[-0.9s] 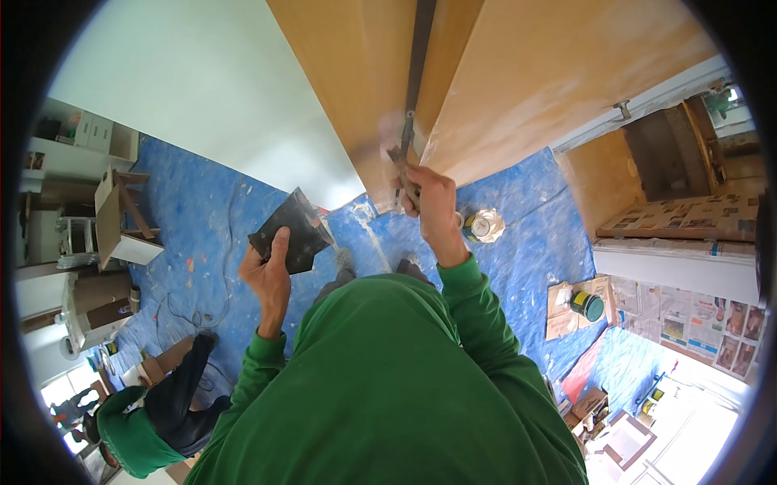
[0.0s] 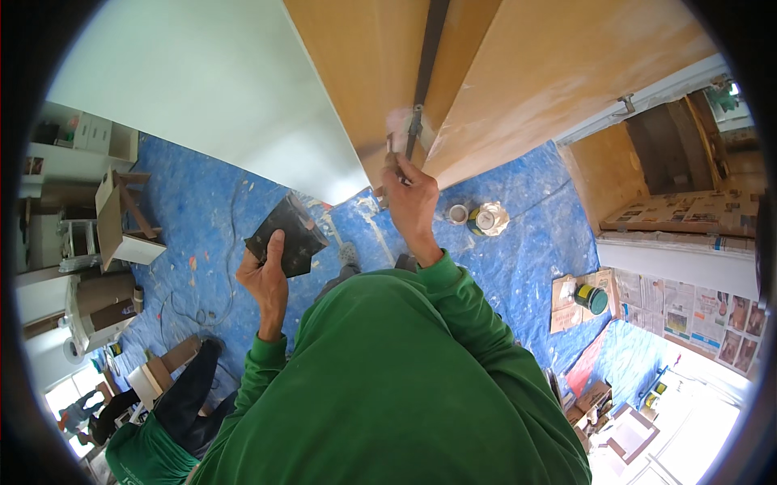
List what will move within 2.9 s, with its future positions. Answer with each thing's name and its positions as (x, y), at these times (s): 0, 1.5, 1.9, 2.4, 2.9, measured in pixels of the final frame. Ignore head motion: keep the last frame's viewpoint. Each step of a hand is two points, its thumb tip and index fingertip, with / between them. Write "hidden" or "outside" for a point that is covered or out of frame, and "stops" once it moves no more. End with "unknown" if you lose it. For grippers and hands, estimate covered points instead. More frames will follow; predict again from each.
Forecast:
narrow putty knife with wooden handle: (395, 165) (404, 163) (411, 167) (410, 167) (418, 180)
right hand: (388, 172)/(393, 153) (412, 155)/(400, 158) (420, 164)/(406, 161) (422, 169)/(408, 162) (417, 185)/(422, 168)

